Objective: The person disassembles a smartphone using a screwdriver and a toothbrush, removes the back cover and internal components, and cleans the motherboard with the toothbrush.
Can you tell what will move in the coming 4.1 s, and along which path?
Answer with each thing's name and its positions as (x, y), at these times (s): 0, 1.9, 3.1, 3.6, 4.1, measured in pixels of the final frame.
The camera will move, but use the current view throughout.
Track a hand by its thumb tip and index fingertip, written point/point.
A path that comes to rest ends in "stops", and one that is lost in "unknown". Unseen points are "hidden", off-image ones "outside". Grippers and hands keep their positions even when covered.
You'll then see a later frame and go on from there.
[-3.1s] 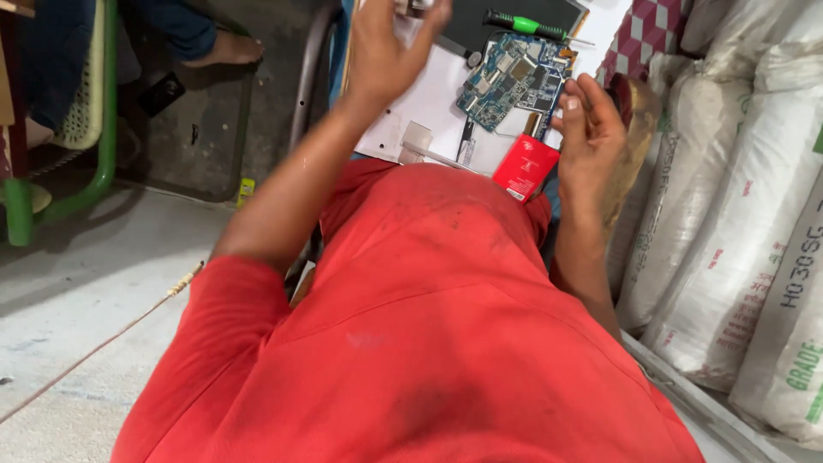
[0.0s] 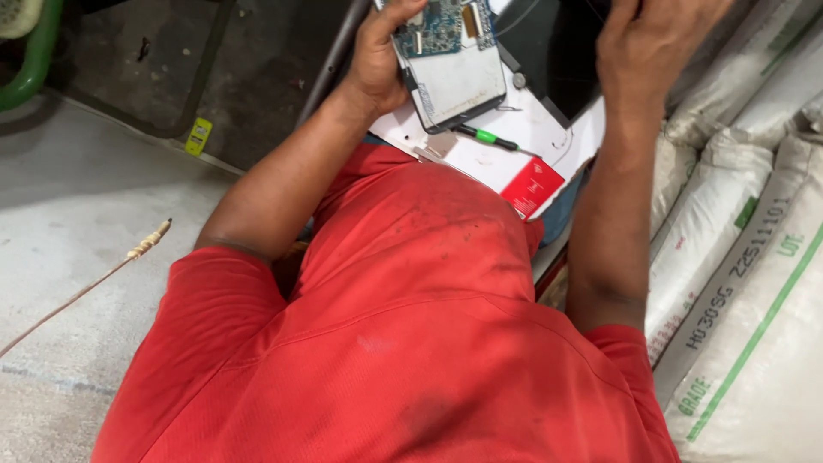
dark green motherboard: (430, 26) (624, 127) (539, 128) (533, 137) (511, 120)
white, blue and pink toothbrush: hidden (682, 112) (655, 138) (622, 122) (638, 127)
opened phone body with blue circuit board: (450, 64) (633, 170) stops
left hand: (413, 2)/outside (580, 157)/(593, 88) (534, 81)/(542, 76) (552, 101)/(549, 93) (531, 78)/(529, 67)
right hand: outside (655, 99)/(663, 95) (609, 122)/(592, 130) (579, 106)/(583, 98) (587, 116)/(617, 95)

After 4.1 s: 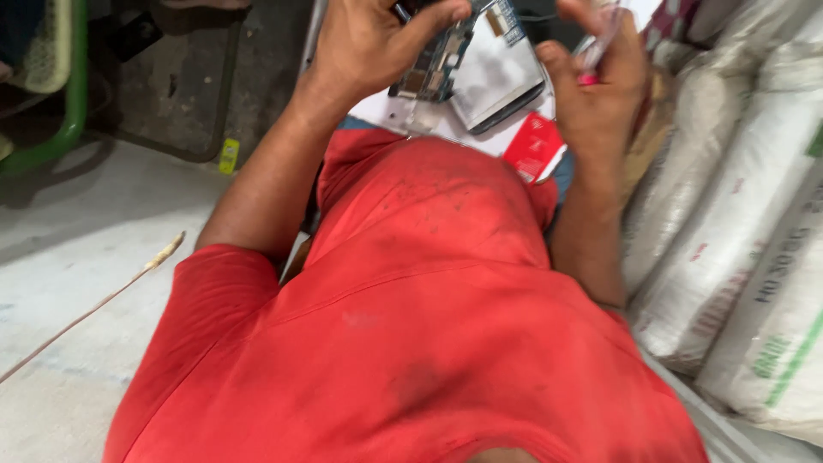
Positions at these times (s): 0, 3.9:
dark green motherboard: (433, 60) (383, 44)
left hand: (457, 15)/(454, 5) outside

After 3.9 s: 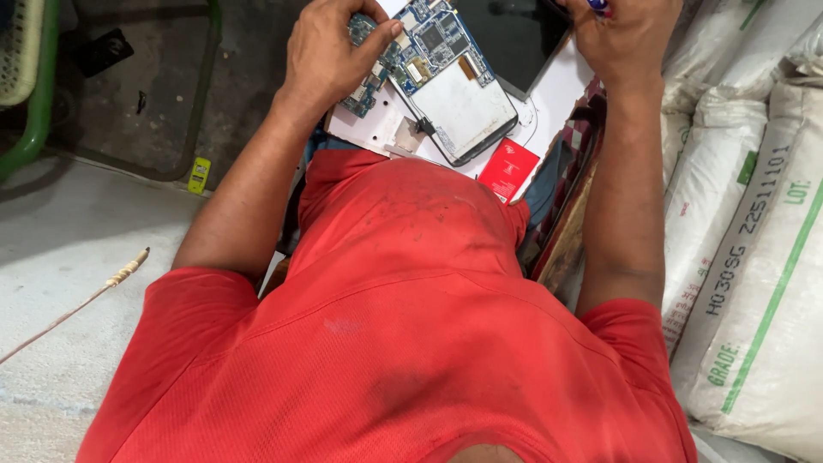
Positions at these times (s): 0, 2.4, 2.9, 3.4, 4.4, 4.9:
dark green motherboard: (366, 67) hidden (464, 70) (456, 102) (543, 67) (436, 94)
white, blue and pink toothbrush: hidden (594, 50) (538, 99) (513, 126) (608, 103) (505, 76)

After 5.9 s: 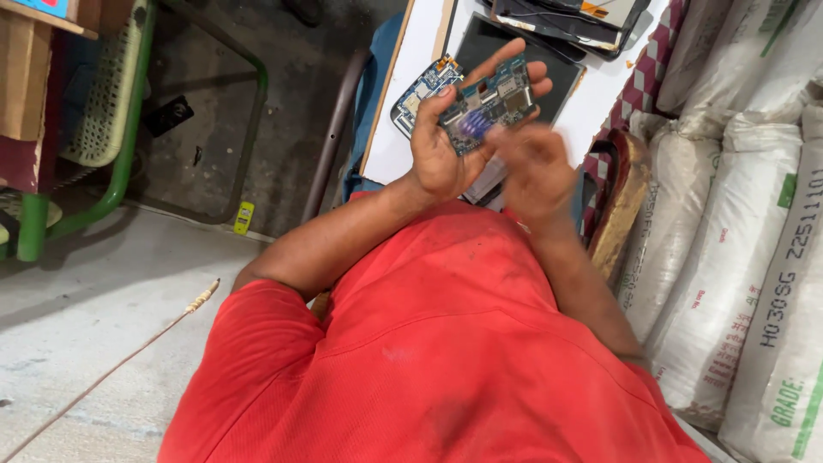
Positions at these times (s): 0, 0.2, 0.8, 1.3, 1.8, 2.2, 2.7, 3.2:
dark green motherboard: (489, 105) (474, 101) (471, 104) (481, 109) (485, 110) (503, 121) (480, 161) (489, 162)
white, blue and pink toothbrush: (495, 136) (467, 149) (507, 120) (510, 120) (506, 130) (489, 171) (493, 190) (515, 179)
left hand: (450, 87)/(505, 42) (428, 77)/(494, 42) (406, 106)/(489, 50) (430, 140)/(489, 50) (441, 155)/(498, 51) (462, 150)/(520, 83) (454, 112)/(503, 126) (476, 117)/(514, 131)
right hand: (507, 145)/(498, 129) (508, 137)/(498, 129) (491, 149)/(497, 145) (496, 144)/(503, 134) (497, 149)/(507, 140) (508, 170)/(509, 164) (506, 195)/(523, 185) (519, 189)/(533, 184)

